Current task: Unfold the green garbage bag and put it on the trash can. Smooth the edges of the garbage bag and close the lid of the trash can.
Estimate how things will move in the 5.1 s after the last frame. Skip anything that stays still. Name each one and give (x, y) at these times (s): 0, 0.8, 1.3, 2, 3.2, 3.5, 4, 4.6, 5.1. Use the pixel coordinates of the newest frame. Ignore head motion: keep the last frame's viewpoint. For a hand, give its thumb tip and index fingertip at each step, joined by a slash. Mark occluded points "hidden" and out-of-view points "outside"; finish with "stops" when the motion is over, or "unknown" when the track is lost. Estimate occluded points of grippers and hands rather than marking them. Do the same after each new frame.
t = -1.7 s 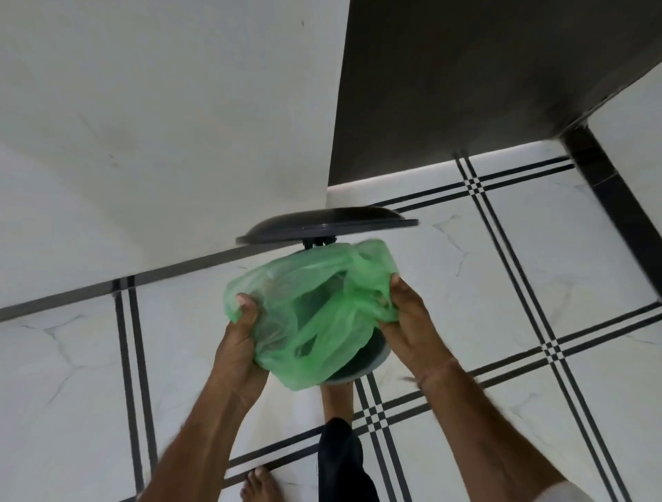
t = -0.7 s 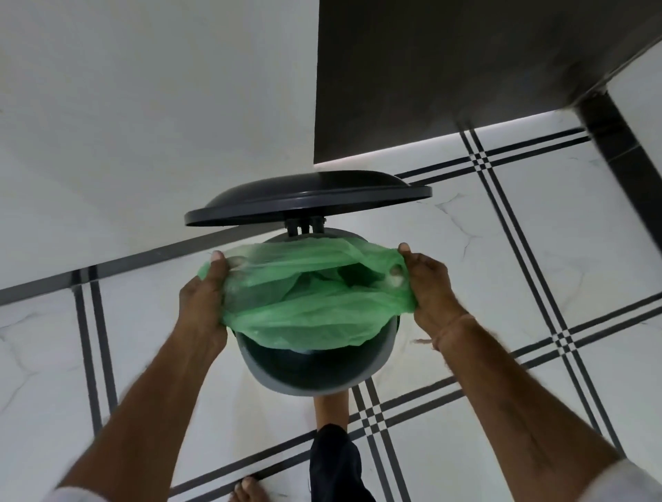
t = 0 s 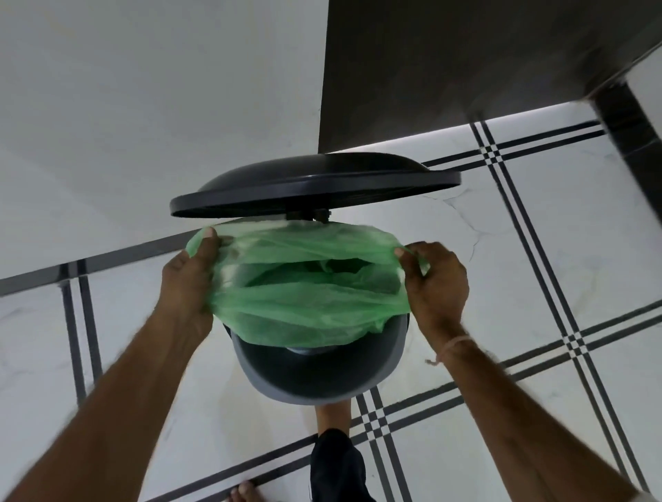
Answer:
green plastic garbage bag: (308, 282) (315, 281) (313, 274) (312, 288) (320, 295) (316, 302) stops
left hand: (218, 234)/(230, 246) (243, 231)/(230, 256) (226, 228)/(233, 248) (207, 242)/(233, 253) (222, 300)/(230, 290) (237, 339)/(234, 330) (248, 378)/(252, 379) (261, 357)/(246, 372) (250, 380)/(256, 380)
right hand: (400, 248)/(405, 255) (387, 235)/(391, 247) (396, 222)/(409, 241) (415, 236)/(421, 237) (414, 316)/(407, 302) (404, 331)/(407, 343) (412, 352)/(392, 359) (390, 379)/(380, 377) (376, 383)/(374, 387)

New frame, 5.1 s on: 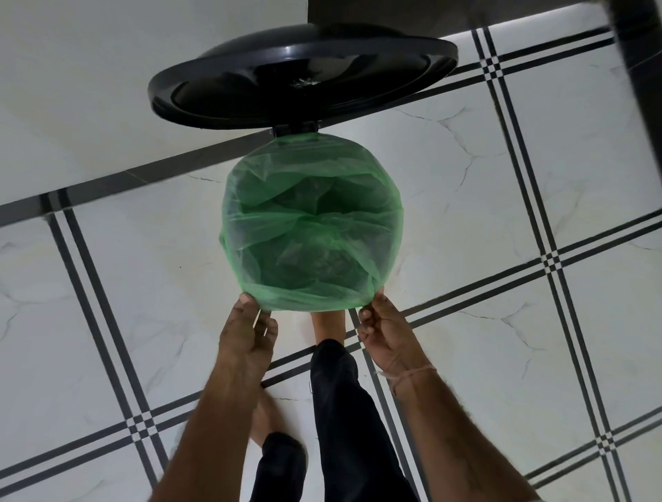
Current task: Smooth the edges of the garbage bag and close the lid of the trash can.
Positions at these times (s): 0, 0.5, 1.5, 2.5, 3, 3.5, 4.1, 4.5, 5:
green plastic garbage bag: (311, 223) (313, 222) (318, 211) (316, 218) (309, 216) (320, 222) (314, 220) (302, 224) (310, 229)
left hand: (252, 293)/(258, 293) (226, 246)/(241, 255) (220, 187)/(226, 215) (218, 183)/(227, 218) (218, 182)/(227, 220) (221, 183)/(226, 220) (217, 177)/(233, 219) (230, 153)/(245, 169) (255, 149)/(261, 165)
right hand: (369, 292)/(367, 296) (405, 242)/(384, 244) (283, 233)/(294, 206) (272, 206)/(296, 204) unknown

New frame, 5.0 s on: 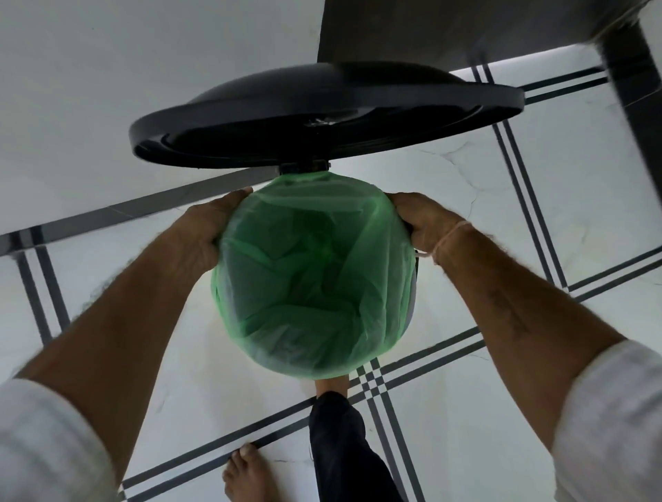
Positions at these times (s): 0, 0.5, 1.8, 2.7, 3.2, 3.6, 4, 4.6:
left hand: (254, 189)/(260, 205) (214, 283)/(224, 284) (259, 345)/(266, 333) (281, 352)/(285, 338) (274, 358)/(288, 347) (264, 346)/(277, 338) (272, 344)/(279, 337) (230, 313)/(236, 315)
right hand: (366, 198)/(365, 217) (405, 264)/(412, 270) (388, 324)/(382, 317) (404, 317)/(383, 319) (381, 336)/(377, 328) (400, 316)/(384, 318) (401, 314)/(384, 314) (417, 276)/(394, 280)

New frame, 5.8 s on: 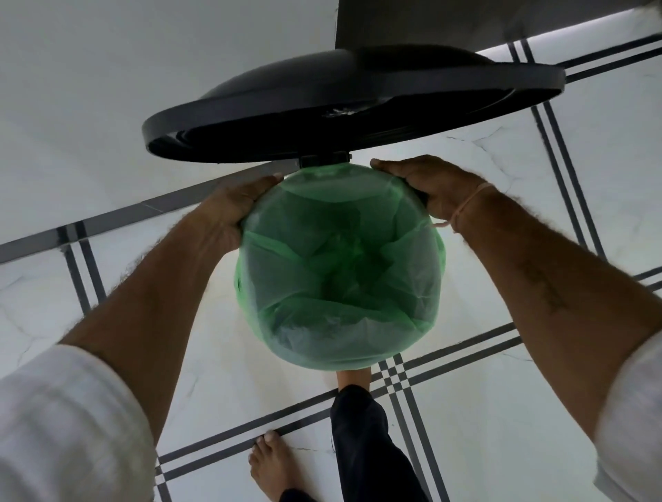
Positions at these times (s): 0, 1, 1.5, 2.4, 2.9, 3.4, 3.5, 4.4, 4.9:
left hand: (286, 180)/(290, 197) (230, 212)/(261, 231) (236, 244)/(254, 264) (274, 183)/(278, 199) (239, 241)/(246, 259) (251, 293)/(266, 298) (248, 289)/(268, 291) (254, 310)/(273, 307) (276, 334)/(296, 329)
right hand: (366, 167)/(371, 188) (427, 200)/(434, 210) (283, 294)/(283, 283) (398, 166)/(404, 189) (439, 226)/(435, 242) (447, 257)/(446, 288) (445, 261)/(430, 271) (435, 291)/(425, 285) (435, 301)/(417, 297)

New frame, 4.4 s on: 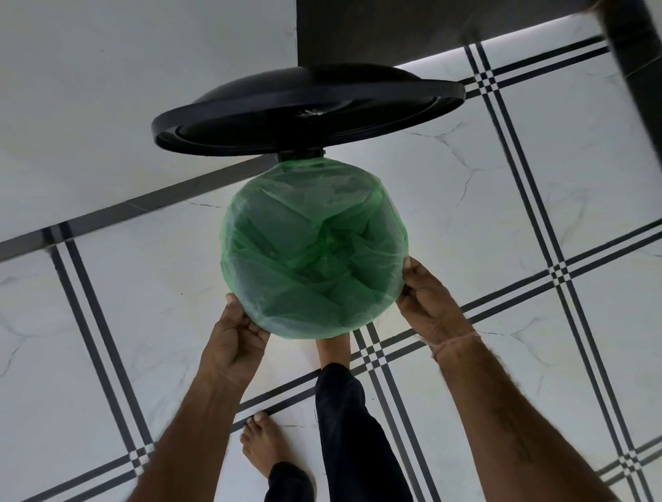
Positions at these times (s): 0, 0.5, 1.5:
left hand: (236, 293)/(254, 290) (257, 314)/(274, 307) (147, 219)/(169, 233)
right hand: (397, 270)/(389, 265) (396, 277)/(382, 276) (480, 148)/(479, 137)

